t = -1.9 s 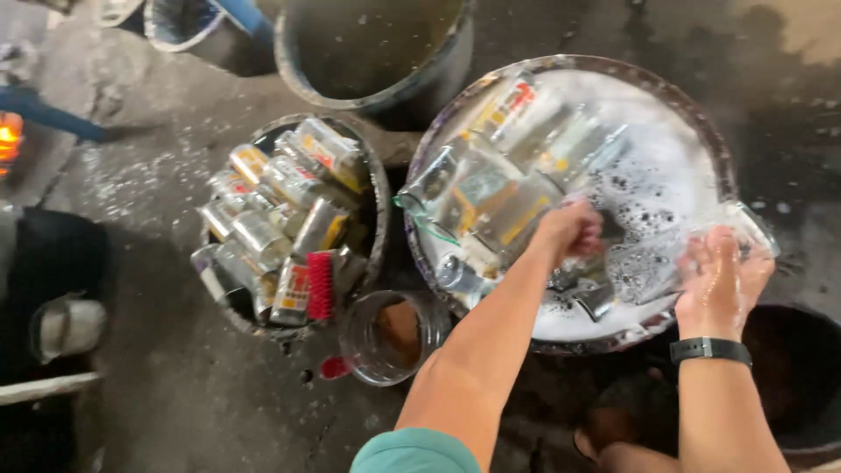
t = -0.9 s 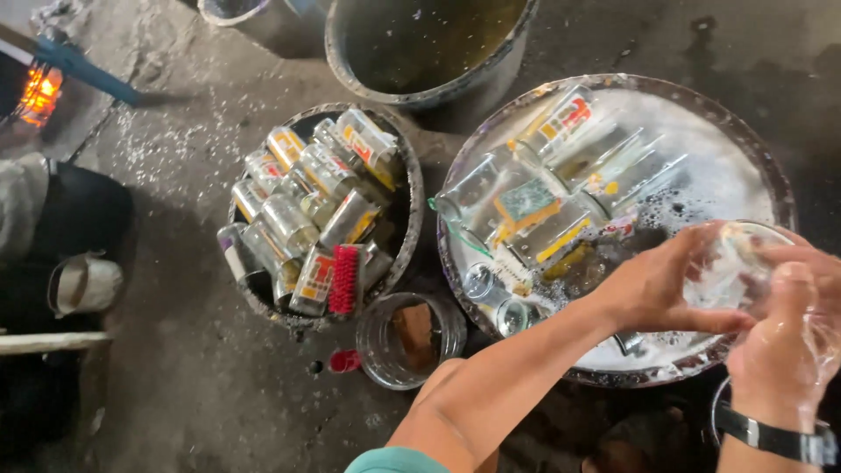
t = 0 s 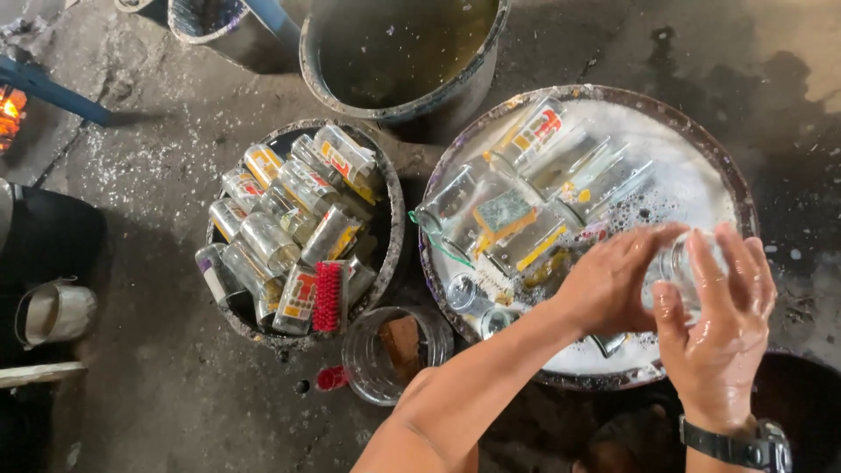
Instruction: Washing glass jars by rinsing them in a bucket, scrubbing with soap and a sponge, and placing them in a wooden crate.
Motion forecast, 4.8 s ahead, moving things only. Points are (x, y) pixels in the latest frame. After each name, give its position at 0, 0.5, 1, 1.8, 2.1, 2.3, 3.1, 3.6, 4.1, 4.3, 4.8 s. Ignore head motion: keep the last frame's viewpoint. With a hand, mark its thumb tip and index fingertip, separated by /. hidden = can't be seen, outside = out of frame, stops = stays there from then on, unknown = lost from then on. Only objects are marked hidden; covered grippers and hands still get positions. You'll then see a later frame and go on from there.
clear unlabeled glass jar: (689, 276) (734, 307) (690, 233) (728, 254) (832, 269) (827, 285) outside outside (821, 258) (787, 258) (770, 291)
green-handled bottle brush with white bristles: (470, 261) (470, 261) (470, 261) (470, 261) (470, 261) (470, 261) (470, 261) (470, 261) (457, 255) (464, 243) (576, 282)
left hand: (669, 321)/(681, 229) (698, 350)/(724, 254) (694, 286)/(665, 180) (686, 257)/(692, 231) (635, 221)/(664, 204) (575, 234)/(564, 227) (522, 260)/(521, 282) (439, 263)/(442, 246) (436, 249)/(434, 248) (455, 254)/(442, 260) (547, 296)/(546, 306)
right hand: (661, 281)/(696, 235) (797, 270)/(742, 255) (707, 289)/(765, 226) (672, 281)/(751, 232) outside outside outside outside outside/(826, 255) outside/(820, 249) (832, 298)/(783, 292)

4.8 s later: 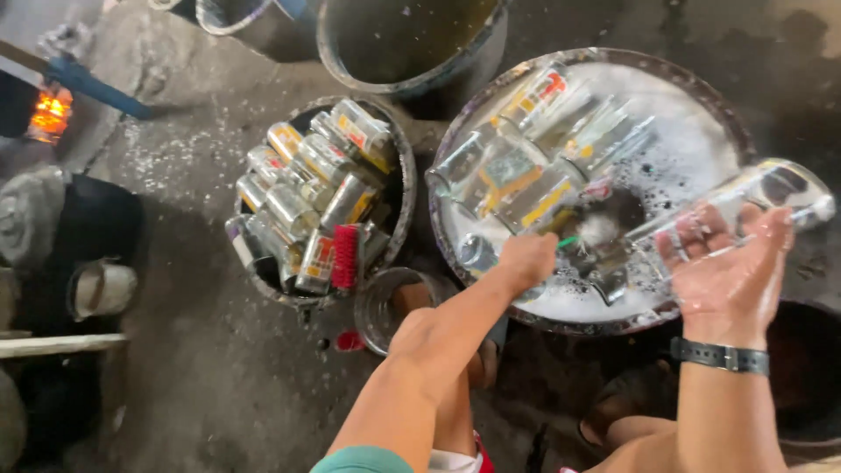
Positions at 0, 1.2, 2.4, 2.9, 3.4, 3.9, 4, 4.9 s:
clear unlabeled glass jar: (729, 217) (766, 223) (802, 226) (810, 229) (794, 221) (822, 227) (820, 227) (792, 222)
green-handled bottle brush with white bristles: (572, 242) (577, 216) (571, 274) (571, 274) (571, 274) (584, 261) (583, 264) (591, 256)
left hand: (544, 256)/(544, 265) (525, 252)/(523, 268) (431, 230)/(426, 206) unknown
right hand: (776, 213)/(745, 220) (824, 216)/(792, 210) outside/(824, 221) outside/(830, 224) outside/(815, 206) outside outside outside/(812, 209)

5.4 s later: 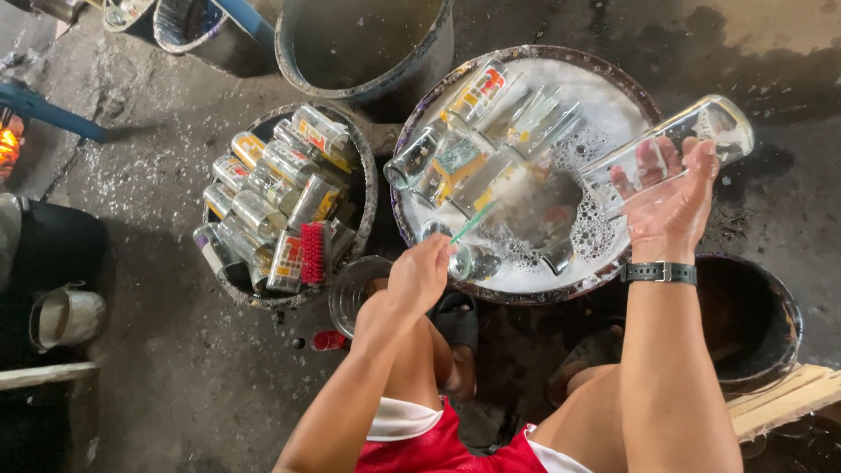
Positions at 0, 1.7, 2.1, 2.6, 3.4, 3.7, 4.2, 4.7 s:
clear unlabeled glass jar: (668, 158) (716, 149) (688, 157) (656, 166) (633, 157) (639, 165) stops
green-handled bottle brush with white bristles: (489, 208) (523, 215) (500, 215) (512, 226) (602, 182) (603, 179) (597, 178) (604, 172)
left hand: (446, 248)/(447, 255) (496, 261)/(509, 259) (491, 247)/(506, 255) (457, 286)/(462, 282) (509, 227)/(514, 227) (529, 238)/(534, 248) (526, 228)/(533, 243) (537, 226)/(547, 251)
right hand: (709, 144)/(690, 142) (762, 145)/(726, 151) (566, 74)/(549, 87) (716, 156)/(669, 148) (694, 140)/(639, 123) (660, 150)/(662, 122) (716, 145)/(669, 118) (724, 155)/(656, 120)

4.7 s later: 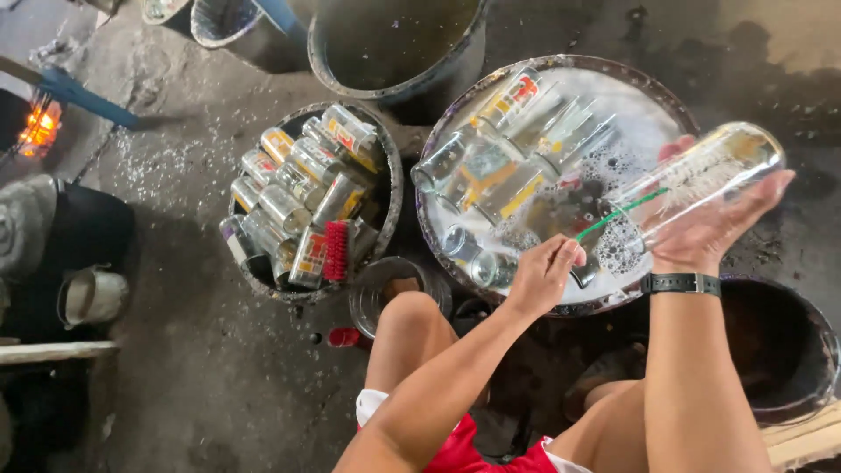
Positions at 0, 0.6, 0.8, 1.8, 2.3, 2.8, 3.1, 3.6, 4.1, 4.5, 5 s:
clear unlabeled glass jar: (696, 184) (705, 189) (690, 186) (696, 180) (703, 178) (690, 173) (702, 168) (698, 156) (701, 168) (704, 172) (693, 166)
green-handled bottle brush with white bristles: (657, 193) (668, 200) (663, 203) (656, 204) (658, 206) (650, 202) (652, 194) (651, 187) (610, 237) (595, 251) (624, 222)
left hand: (574, 241)/(581, 267) (577, 249)/(583, 275) (574, 262)/(570, 265) (570, 261)/(575, 276) (585, 262)/(586, 264) (579, 259)/(571, 269) (583, 257)/(585, 283) (589, 255)/(594, 282) (546, 299)/(541, 309) (528, 312)/(532, 314) (557, 293)/(543, 308)
right hand: (787, 183)/(710, 141) (804, 183)/(736, 149) (761, 164)/(699, 144) (776, 171)/(699, 135) (774, 159)/(686, 128) (751, 164)/(678, 139) (778, 166)/(694, 130) (756, 158)/(711, 136) (768, 153)/(710, 130) (778, 155)/(702, 134) (773, 152)/(703, 123)

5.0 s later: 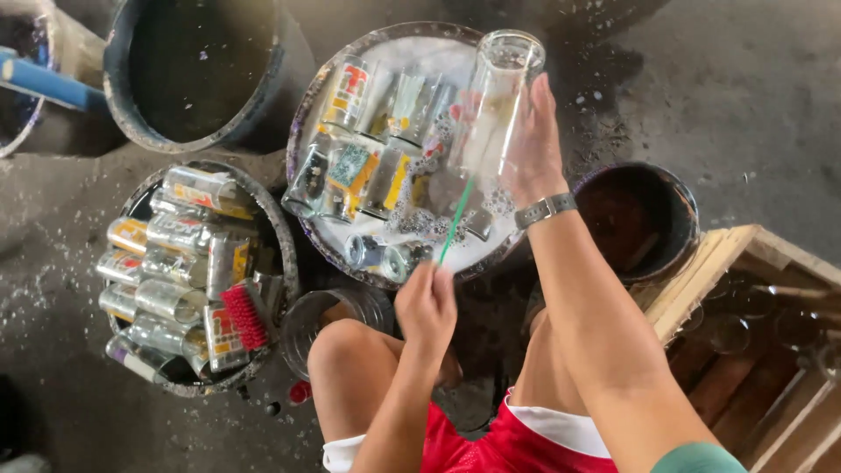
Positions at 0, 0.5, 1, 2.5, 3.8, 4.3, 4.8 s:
clear unlabeled glass jar: (497, 109) (489, 117) (498, 113) (502, 117) (527, 125) (511, 126) (522, 107)
green-handled bottle brush with white bristles: (470, 181) (475, 154) (475, 179) (487, 157) (490, 199) (494, 165) (487, 183)
left hand: (443, 273)/(440, 291) (447, 253)/(454, 263) (447, 278)/(461, 285) (460, 263)/(474, 273) (459, 292)/(476, 302) (464, 263)/(479, 275) (454, 282)/(470, 287)
right hand: (545, 75)/(490, 66) (533, 90)/(474, 73) (536, 94)/(501, 72) (545, 90)/(500, 77) (586, 100)/(513, 80) (559, 96)/(503, 84) (559, 82)/(556, 108)

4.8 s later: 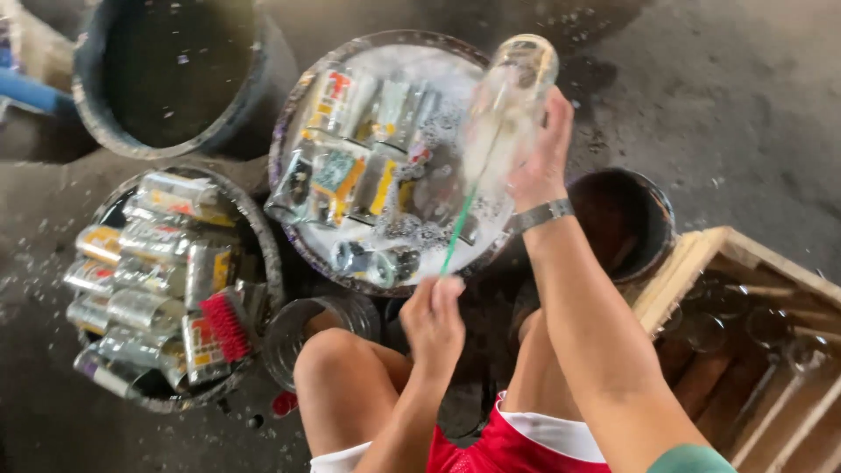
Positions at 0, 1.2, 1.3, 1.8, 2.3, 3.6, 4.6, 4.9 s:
clear unlabeled glass jar: (509, 112) (500, 106) (524, 94) (496, 137) (480, 151) (464, 176) (478, 165) (495, 167)
green-handled bottle brush with white bristles: (473, 188) (469, 168) (429, 205) (362, 237) stops
left hand: (444, 284)/(460, 289) (423, 242)/(439, 252) (371, 267)/(381, 267) (361, 202)/(358, 199) (428, 171)/(428, 176) (472, 162)/(438, 149) (473, 168)/(469, 176) (443, 152)/(456, 167)
right hand: (544, 88)/(541, 113) (544, 80)/(488, 79) (559, 71)/(535, 67) (474, 132)/(518, 113) (468, 131)/(500, 138) (482, 144)/(469, 160) (474, 152)/(468, 159) (503, 144)/(513, 153)

